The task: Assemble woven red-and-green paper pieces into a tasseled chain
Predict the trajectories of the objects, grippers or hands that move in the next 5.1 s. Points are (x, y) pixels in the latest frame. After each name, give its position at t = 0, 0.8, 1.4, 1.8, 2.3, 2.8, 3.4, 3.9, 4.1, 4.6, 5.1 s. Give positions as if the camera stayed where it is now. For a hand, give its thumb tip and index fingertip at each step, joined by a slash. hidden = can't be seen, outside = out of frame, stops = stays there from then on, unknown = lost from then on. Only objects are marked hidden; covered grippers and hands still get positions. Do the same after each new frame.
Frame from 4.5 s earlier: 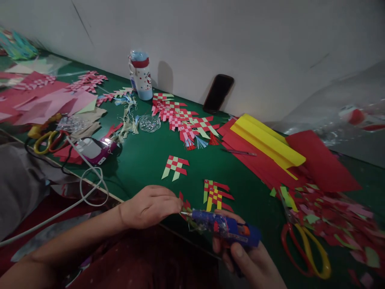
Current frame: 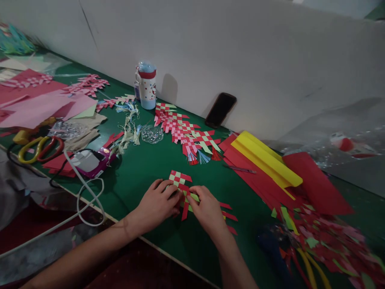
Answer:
red and pale green woven paper piece: (178, 179) (181, 183) (185, 188) (189, 192) stops
red and yellow woven paper piece: (227, 217) (227, 217) (225, 224) (223, 224) (206, 248) (191, 222) (192, 225) (189, 227) (189, 231) (191, 228) (189, 225)
red and green woven paper piece: (213, 209) (213, 209) (213, 209) (213, 209) (213, 209) (213, 209) (220, 205) (232, 205) stops
left hand: (177, 210)/(182, 194) (167, 182)/(175, 176) (174, 174)/(176, 172) (169, 186)/(174, 183) (176, 238)/(186, 220) (178, 235)/(186, 219) (181, 236)/(190, 220) (177, 222)/(185, 212) (177, 221)/(185, 210) (175, 226)/(185, 217) (174, 230)/(183, 218)
right hand: (190, 195)/(189, 192) (210, 204)/(203, 196) (228, 223)/(227, 213) (223, 221)/(223, 217) (209, 232)/(207, 230) (197, 218)/(194, 220) (223, 218)/(220, 205) (189, 249)/(186, 232) (191, 252)/(187, 236) (200, 245)/(193, 237) (197, 240)/(190, 235)

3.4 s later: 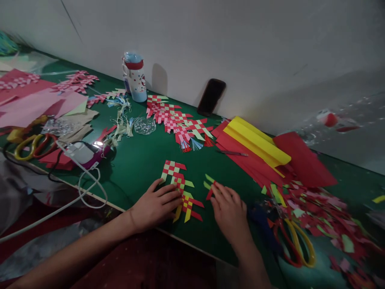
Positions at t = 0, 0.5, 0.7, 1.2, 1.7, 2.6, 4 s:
red and green woven paper piece: (212, 186) (223, 184) stops
left hand: (177, 215)/(184, 201) (172, 203)/(180, 194) (172, 202)/(179, 192) (170, 207)/(180, 198) (170, 210)/(178, 199) (164, 195)/(171, 192) (168, 201)/(179, 195)
right hand: (215, 197)/(213, 186) (184, 224)/(181, 211) (186, 227)/(182, 214) (193, 220)/(186, 214) (190, 216)/(183, 211) (194, 216)/(187, 209) (193, 206)/(190, 202)

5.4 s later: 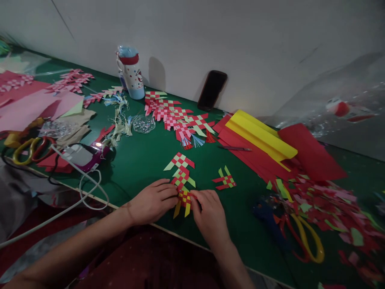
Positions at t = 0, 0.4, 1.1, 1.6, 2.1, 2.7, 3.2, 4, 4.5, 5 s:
red and yellow woven paper piece: (184, 197) (184, 197) (184, 201) (193, 210) (186, 205) (185, 196) (184, 198) (187, 198) stops
left hand: (173, 205)/(180, 202) (174, 205)/(181, 202) (164, 196)/(173, 194) (170, 212)/(176, 194) (170, 211)/(176, 194) (170, 210)/(175, 194) (174, 202)/(180, 191) (174, 198)/(184, 190) (174, 198)/(184, 191) (179, 192)/(184, 187)
right hand: (193, 196)/(189, 192) (192, 196)/(190, 192) (186, 204)/(184, 198) (201, 204)/(196, 205) (195, 198)/(191, 200) (193, 194)/(184, 190) (192, 194)/(183, 190) (234, 211)/(226, 201) (282, 227)/(277, 214) (273, 226)/(278, 215)

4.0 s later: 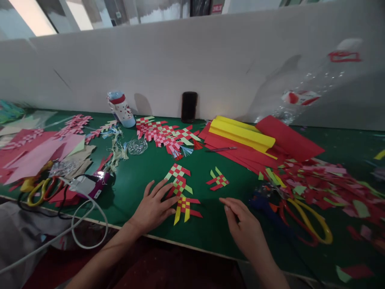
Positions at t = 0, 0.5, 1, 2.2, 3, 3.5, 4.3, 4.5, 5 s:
blue hot glue gun: (268, 207) (268, 207) (268, 205) (264, 207) (332, 225) (248, 240) (247, 244) (249, 245) (287, 204)
red and yellow woven paper piece: (184, 204) (184, 204) (184, 205) (184, 207) (196, 219) (200, 237) (201, 242) (199, 236) (178, 224)
left hand: (172, 207)/(180, 197) (172, 207)/(180, 198) (175, 200)/(179, 194) (179, 200)/(177, 198) (184, 212)/(188, 212) (192, 226)/(196, 231) (192, 231)/(197, 237) (191, 226)/(194, 231) (168, 217)/(165, 200)
right hand: (227, 206)/(220, 199) (272, 211)/(268, 200) (267, 213)/(272, 202) (264, 210)/(269, 205) (308, 236)/(292, 230) (259, 247)/(250, 271) (255, 253)/(257, 274) (261, 253)/(256, 271) (275, 204)/(286, 192)

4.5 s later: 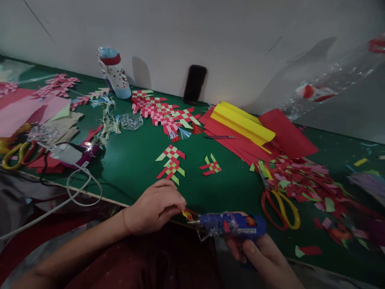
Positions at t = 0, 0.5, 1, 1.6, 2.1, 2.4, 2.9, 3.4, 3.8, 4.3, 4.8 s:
blue hot glue gun: (232, 226) (272, 195) (273, 201) stops
red and yellow woven paper piece: (189, 215) (170, 203) (172, 195) (175, 184) (176, 184) (177, 185) (177, 185) (174, 184) stops
red and green woven paper piece: (213, 167) (213, 167) (213, 167) (213, 167) (213, 167) (213, 167) (213, 167) (213, 167) (213, 167) (212, 168) (204, 178)
left hand: (182, 206)/(184, 211) (159, 195)/(158, 179) (158, 188)/(159, 176) (161, 192)/(167, 182) (163, 194)/(167, 183) (168, 193)/(171, 178) (171, 191)/(172, 178) (163, 183)/(167, 172) (151, 184)/(157, 173) (153, 189)/(162, 177) (180, 195)/(178, 159)
right hand: (246, 236)/(236, 248) (264, 194)/(276, 184) (179, 190)/(180, 190) (180, 176)/(176, 178) (181, 177)/(175, 178) (181, 177)/(174, 178) (180, 177)/(174, 178) (179, 177)/(176, 175) (222, 167)/(220, 163) (213, 167)/(216, 167) (202, 181)/(205, 167)

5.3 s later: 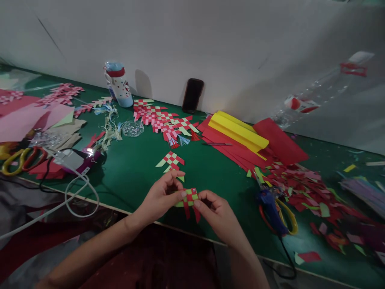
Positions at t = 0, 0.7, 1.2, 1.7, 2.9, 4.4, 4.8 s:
blue hot glue gun: (271, 208) (271, 207) (308, 211) (245, 225) (231, 225) (267, 205) (267, 205)
red and green woven paper piece: (191, 197) (189, 216) (188, 205) (186, 198) (186, 197) (181, 218) (184, 211)
left hand: (189, 192)/(186, 177) (181, 216)/(186, 219) (180, 214)/(187, 215) (179, 207)/(186, 209) (182, 210)/(188, 211) (173, 213)/(173, 206) (170, 214)/(175, 204)
right hand: (194, 200)/(194, 203) (267, 208)/(278, 201) (290, 211)/(300, 207) (249, 235)/(238, 231) (236, 235)/(224, 226) (183, 213)/(184, 214) (186, 203)/(187, 204)

